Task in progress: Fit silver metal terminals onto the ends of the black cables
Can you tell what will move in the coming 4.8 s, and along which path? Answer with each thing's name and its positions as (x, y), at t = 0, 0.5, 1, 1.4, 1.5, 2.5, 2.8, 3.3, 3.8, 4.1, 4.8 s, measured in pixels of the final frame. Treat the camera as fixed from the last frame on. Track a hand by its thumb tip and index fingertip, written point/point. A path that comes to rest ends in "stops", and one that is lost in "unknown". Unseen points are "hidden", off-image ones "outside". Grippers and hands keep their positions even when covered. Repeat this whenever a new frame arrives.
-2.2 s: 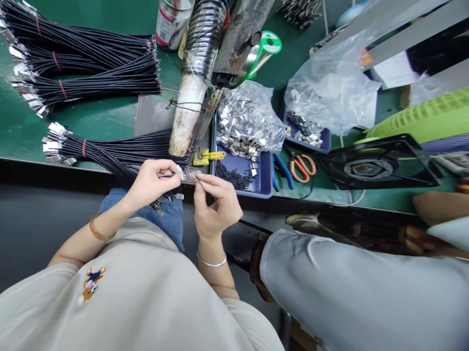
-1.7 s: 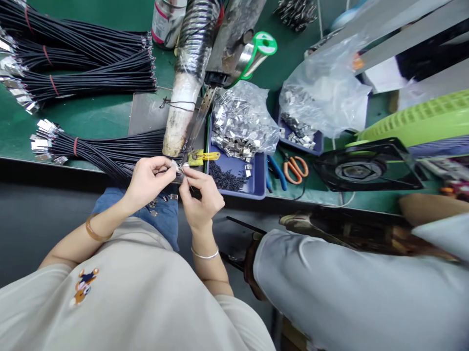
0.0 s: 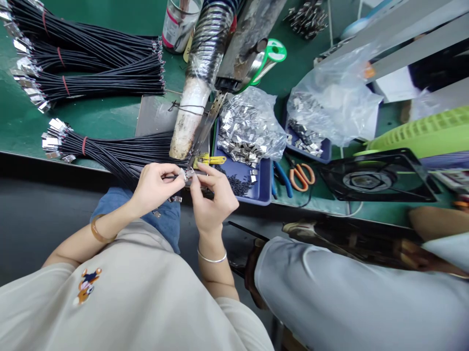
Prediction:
black cable: (169, 177) (168, 174) (168, 171) (168, 174) (167, 176) (170, 179) (170, 174) (172, 182) (162, 183) (165, 183) (161, 187)
silver metal terminal: (188, 175) (188, 173) (187, 170) (188, 173) (188, 175) (189, 175) (188, 171) (192, 175) (183, 182) (185, 183) (184, 188)
left hand: (183, 179)/(182, 185) (183, 173)/(185, 180) (184, 172)/(187, 177) (182, 176)/(185, 179) (182, 176)/(184, 180) (184, 178)/(187, 179) (184, 172)/(187, 174) (186, 180)/(187, 180) (178, 189)/(179, 192) (183, 188)/(180, 193) (177, 191)/(173, 201)
right hand: (194, 178)/(192, 180) (192, 177)/(192, 183) (193, 178)/(191, 185) (192, 181)/(192, 188) (192, 179)/(192, 186) (193, 180)/(191, 187) (191, 178)/(190, 185) (197, 182)/(196, 188) (190, 182)/(188, 189) (192, 185)/(190, 190) (197, 193)/(200, 198)

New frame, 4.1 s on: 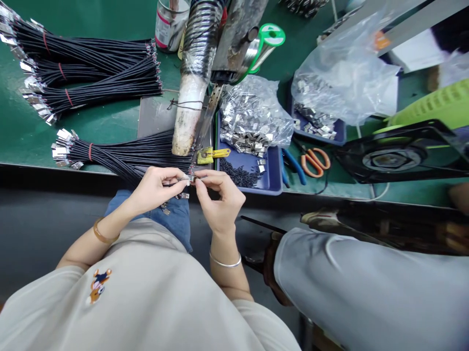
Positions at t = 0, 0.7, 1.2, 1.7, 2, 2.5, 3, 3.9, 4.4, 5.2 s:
left hand: (189, 184)/(187, 190) (183, 187)/(180, 198) (180, 188)/(181, 198) (181, 185)/(180, 190) (182, 185)/(183, 187) (185, 179)/(184, 185) stops
right hand: (197, 181)/(196, 186) (203, 188)/(206, 192) (204, 183)/(206, 181) (200, 179)/(199, 190) (193, 180)/(193, 192) (242, 166)/(244, 168) (250, 164)/(251, 168) (197, 177)/(197, 178) stops

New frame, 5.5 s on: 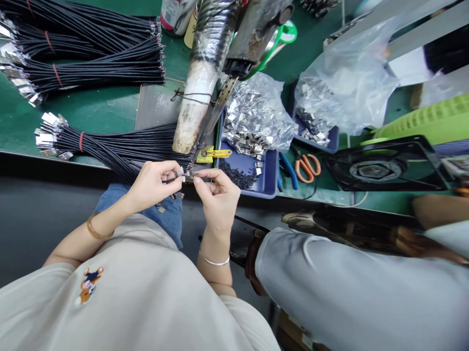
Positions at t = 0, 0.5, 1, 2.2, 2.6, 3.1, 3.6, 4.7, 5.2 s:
black cable: (169, 178) (169, 179) (170, 178) (170, 180) (169, 178) (169, 173) (171, 170) stops
silver metal terminal: (186, 175) (186, 176) (187, 175) (187, 180) (188, 179) (189, 171) (192, 169) stops
left hand: (181, 180)/(178, 184) (181, 180)/(178, 184) (181, 181)/(179, 184) (181, 183)/(182, 188) (186, 181)/(184, 184) (186, 174)/(185, 179) (191, 172)/(189, 176) (192, 168)/(190, 171) (190, 168)/(188, 173)
right hand: (194, 178)/(193, 178) (195, 179)/(194, 179) (195, 178)/(194, 179) (194, 183)/(192, 184) (246, 184)/(252, 177) (193, 175)/(198, 183) (195, 172)/(202, 178) (195, 169)/(200, 174) (192, 169)/(197, 175)

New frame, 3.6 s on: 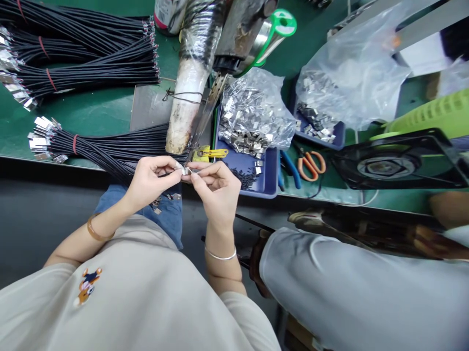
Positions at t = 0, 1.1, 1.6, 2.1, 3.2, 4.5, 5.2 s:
black cable: (165, 172) (166, 170) (165, 171) (154, 202) hidden hidden hidden
silver metal terminal: (185, 171) (185, 167) (185, 168) (169, 205) hidden hidden hidden
silver metal terminal: (258, 170) (258, 170) (258, 170) (258, 170) (254, 161) (181, 176) (181, 179)
left hand: (185, 173)/(183, 177) (185, 169)/(184, 173) (184, 169)/(182, 174) (168, 205)/(168, 209) (175, 180)/(173, 186) (185, 179)/(174, 188) (179, 188)/(176, 188)
right hand: (189, 173)/(197, 179) (188, 170)/(193, 175) (186, 170)/(190, 177) (271, 210)/(278, 188) (257, 164)/(261, 171) (184, 180)/(181, 180) (188, 179)/(185, 181)

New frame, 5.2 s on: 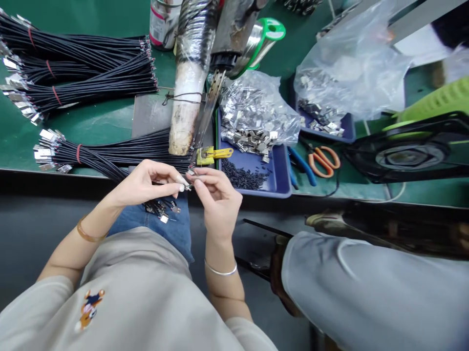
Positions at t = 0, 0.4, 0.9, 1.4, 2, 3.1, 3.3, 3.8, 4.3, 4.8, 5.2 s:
black cable: (163, 182) (167, 180) (168, 176) (170, 173) (170, 174) (170, 173) (168, 177) (169, 177) (171, 175) stops
silver metal terminal: (187, 182) (190, 179) (189, 175) (189, 168) (189, 166) (190, 169) (189, 170) (191, 173) (191, 170) stops
left hand: (186, 191)/(182, 192) (186, 184)/(187, 187) (187, 180)/(186, 182) (187, 169)/(185, 177) (189, 169)/(191, 174) (188, 172)/(188, 179) (187, 173)/(188, 180) (188, 176)/(191, 183) (188, 173)/(187, 182) (189, 169)/(191, 174) (187, 173)/(187, 182)
right hand: (195, 182)/(191, 184) (199, 189)/(200, 190) (197, 189)/(200, 188) (196, 180)/(195, 186) (195, 178)/(194, 182) (198, 176)/(200, 183) (196, 177)/(201, 184) (197, 178)/(197, 184) (198, 178)/(197, 185) (197, 173)/(195, 181) (199, 177)/(198, 186)

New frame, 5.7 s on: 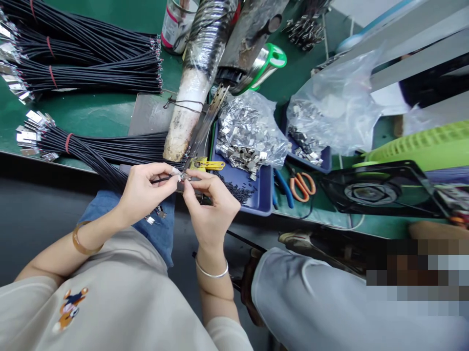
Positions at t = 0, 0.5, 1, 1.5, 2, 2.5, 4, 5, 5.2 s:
left hand: (179, 181)/(180, 180) (179, 181)/(178, 182) (178, 179)/(179, 180) (177, 176)/(180, 178) (176, 176)/(179, 176) (173, 184)/(174, 183) (173, 187)/(171, 191) (175, 187)/(170, 190) (174, 190)/(177, 191)
right hand: (189, 182)/(185, 192) (185, 184)/(183, 193) (185, 180)/(184, 189) (187, 181)/(185, 190) (187, 182)/(185, 192) (188, 183)/(186, 192) (244, 181)/(246, 185) (181, 183)/(179, 197) (191, 180)/(184, 188)

